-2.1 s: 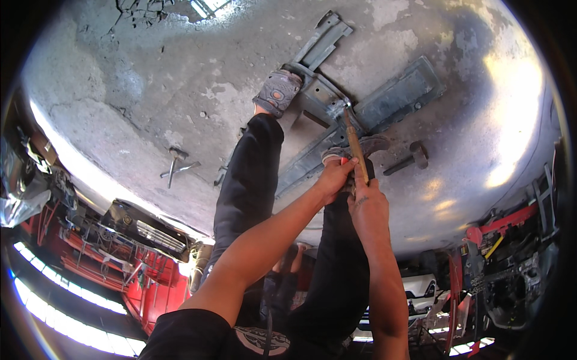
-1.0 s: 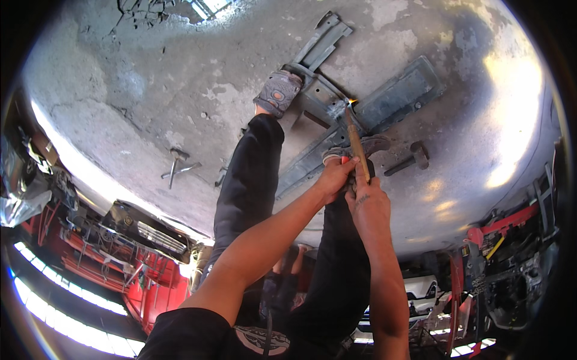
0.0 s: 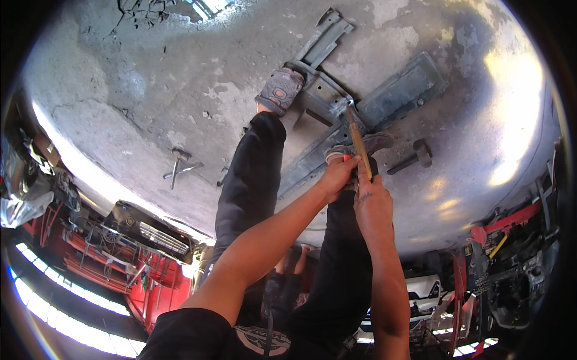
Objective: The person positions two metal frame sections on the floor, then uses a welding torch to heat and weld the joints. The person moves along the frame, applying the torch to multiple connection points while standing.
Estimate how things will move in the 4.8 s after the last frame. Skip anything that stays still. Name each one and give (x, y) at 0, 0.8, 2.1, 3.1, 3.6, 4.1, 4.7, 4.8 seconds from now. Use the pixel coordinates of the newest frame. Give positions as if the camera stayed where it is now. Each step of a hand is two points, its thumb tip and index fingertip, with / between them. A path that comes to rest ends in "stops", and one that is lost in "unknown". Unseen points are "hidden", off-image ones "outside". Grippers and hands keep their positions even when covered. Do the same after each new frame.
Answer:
right hand: (362, 190)/(365, 165) (362, 192)/(363, 166) (345, 190)/(358, 166) (349, 190)/(360, 164) stops

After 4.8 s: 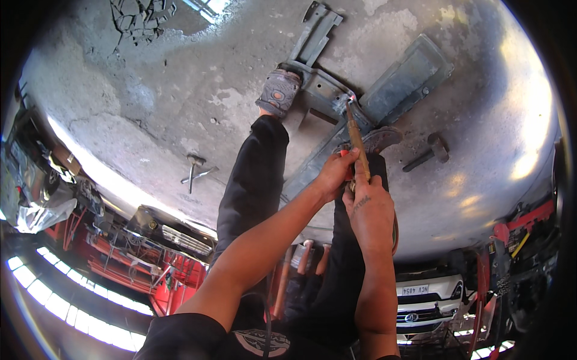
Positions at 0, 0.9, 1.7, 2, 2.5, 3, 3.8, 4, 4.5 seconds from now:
brass welding torch: (358, 147) (356, 149) (356, 150) (352, 150) (351, 151) (350, 150) stops
left hand: (356, 147)/(361, 160) (354, 151)/(362, 162) (357, 155)/(360, 165) (353, 156)/(357, 164) (350, 154)/(355, 163) (353, 154)/(354, 165) (347, 153)/(353, 165) stops
right hand: (349, 190)/(363, 165) (358, 197)/(359, 165) (354, 193)/(359, 167) (348, 193)/(356, 168) (340, 196)/(352, 169) (352, 194)/(354, 170) (340, 199)/(348, 171) (340, 199)/(349, 171) unknown

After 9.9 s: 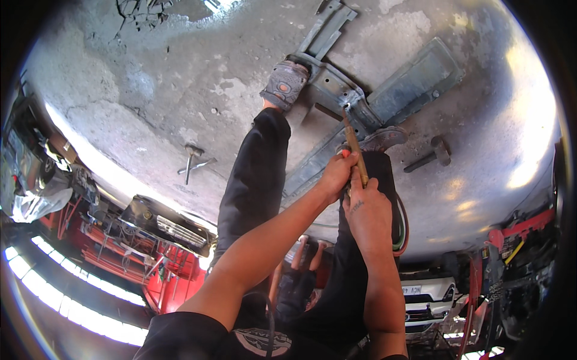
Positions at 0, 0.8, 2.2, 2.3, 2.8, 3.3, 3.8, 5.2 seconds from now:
small orange lighter: (345, 154) (348, 153) (350, 148) (349, 149) (348, 150) (347, 177) (345, 205) (344, 207)
left hand: (355, 152)/(360, 161) (358, 152)/(362, 161) (360, 149)/(365, 159) (360, 149)/(364, 159) (357, 153)/(360, 159) (348, 158)/(352, 171) (356, 190)/(360, 192) (356, 188)/(364, 191)

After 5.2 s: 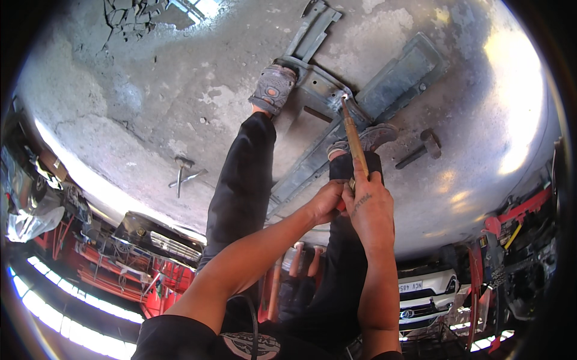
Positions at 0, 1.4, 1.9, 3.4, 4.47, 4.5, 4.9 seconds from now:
left hand: (351, 186)/(359, 188) (353, 182)/(360, 187) (354, 182)/(361, 186) (354, 169)/(359, 176) (353, 154)/(356, 166) stops

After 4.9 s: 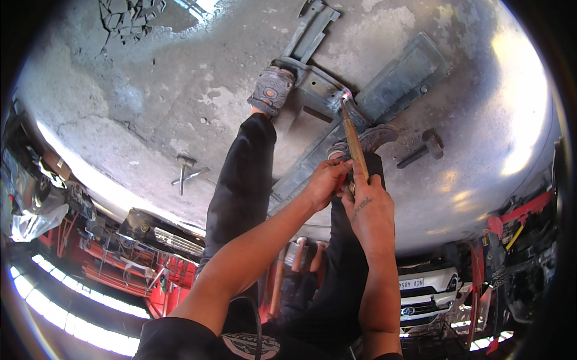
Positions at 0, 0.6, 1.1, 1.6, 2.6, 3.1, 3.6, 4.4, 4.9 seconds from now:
right hand: (347, 193)/(359, 165) (349, 193)/(359, 164) (354, 194)/(362, 166) (361, 196)/(367, 166) (357, 197)/(364, 169) (355, 198)/(362, 171) unknown

